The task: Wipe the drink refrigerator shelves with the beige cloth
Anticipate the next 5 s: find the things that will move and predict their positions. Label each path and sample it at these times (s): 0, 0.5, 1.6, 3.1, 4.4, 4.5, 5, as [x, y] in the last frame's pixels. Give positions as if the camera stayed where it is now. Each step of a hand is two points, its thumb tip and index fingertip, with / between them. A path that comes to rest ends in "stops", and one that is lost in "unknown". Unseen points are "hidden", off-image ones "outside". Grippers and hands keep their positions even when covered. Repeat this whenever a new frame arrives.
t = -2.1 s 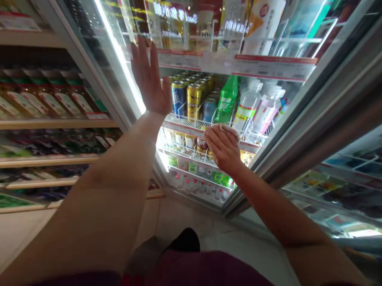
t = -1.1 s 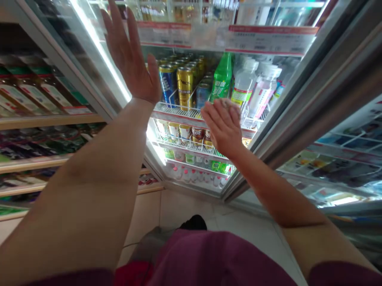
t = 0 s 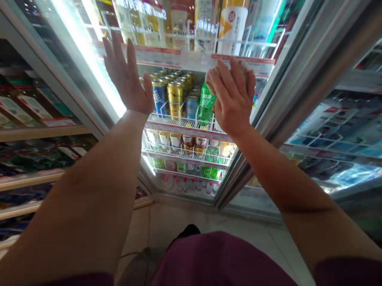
beige cloth: [232, 73] [228, 77] [207, 104] [154, 103] [191, 107] [184, 72] [178, 64]
left hand: [152, 76]/[125, 43] [148, 77]/[127, 42] [151, 77]/[128, 43] [165, 119]/[156, 98] [192, 121]/[207, 112] [188, 102]/[203, 87] [180, 93]/[196, 80]
right hand: [214, 102]/[202, 82] [218, 96]/[207, 72] [202, 119]/[191, 109] [221, 82]/[235, 55] [225, 80]/[232, 46] stops

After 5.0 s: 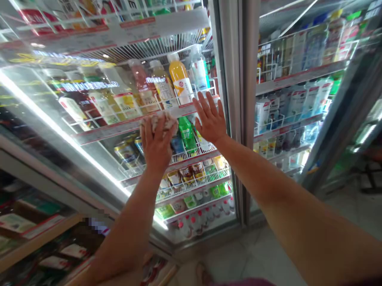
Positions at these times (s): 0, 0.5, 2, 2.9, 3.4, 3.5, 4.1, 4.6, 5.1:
beige cloth: [161, 123] [162, 134] [160, 131] [164, 134] [160, 135] [156, 129] [170, 143] [178, 148] [178, 149]
left hand: [169, 139]/[178, 127] [170, 149]/[179, 137] [170, 144]/[176, 131] [173, 145]/[179, 132] [168, 147]/[174, 134] [164, 142]/[168, 128] [175, 151]/[182, 139] [180, 150]/[187, 140] [181, 153]/[189, 143]

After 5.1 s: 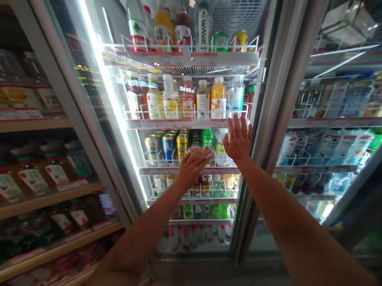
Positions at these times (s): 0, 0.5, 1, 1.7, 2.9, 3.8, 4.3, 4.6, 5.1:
beige cloth: [201, 154] [192, 153] [173, 148] [141, 143] [129, 167] [126, 152] [153, 136] [173, 125] [188, 126]
left hand: [202, 158]/[212, 152] [191, 159]/[201, 152] [173, 155]/[181, 147] [149, 152]/[153, 139] [138, 173]/[132, 158] [135, 163]/[129, 147] unknown

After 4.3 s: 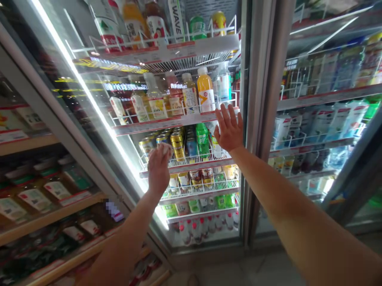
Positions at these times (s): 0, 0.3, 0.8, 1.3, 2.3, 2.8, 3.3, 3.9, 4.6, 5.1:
beige cloth: [144, 140] [161, 126] [176, 124] [190, 124] [189, 135] [181, 129] [171, 132] [185, 147] [188, 151] [189, 150]

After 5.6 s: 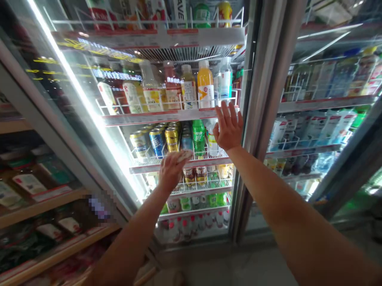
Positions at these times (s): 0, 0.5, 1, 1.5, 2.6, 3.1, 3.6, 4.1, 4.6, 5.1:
beige cloth: [180, 157] [181, 166] [175, 172] [177, 169] [173, 170] [173, 175] [183, 168] [194, 171] [180, 165] [158, 179]
left hand: [183, 163]/[191, 158] [182, 172]/[189, 165] [178, 182]/[183, 170] [185, 176]/[184, 164] [180, 177]/[181, 167] [178, 182]/[182, 173] [180, 190]/[181, 179] [129, 172]/[119, 158] stops
right hand: [217, 124]/[216, 107] [218, 125]/[218, 107] [218, 125]/[218, 108] [219, 124]/[219, 107] [213, 176]/[216, 164] [209, 179]/[214, 165] [188, 178]/[186, 165] [200, 180]/[190, 174] [183, 179]/[175, 171] [161, 189]/[151, 182]

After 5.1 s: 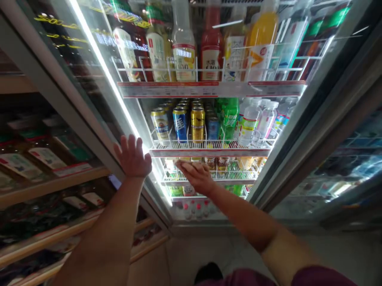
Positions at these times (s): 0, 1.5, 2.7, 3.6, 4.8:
beige cloth: [184, 165] [206, 184] [262, 156] [276, 161] [227, 163]
right hand: [187, 175]/[177, 168] [206, 185]/[198, 180] [260, 168]/[262, 159] [270, 170]/[280, 159] [233, 169]/[226, 160]

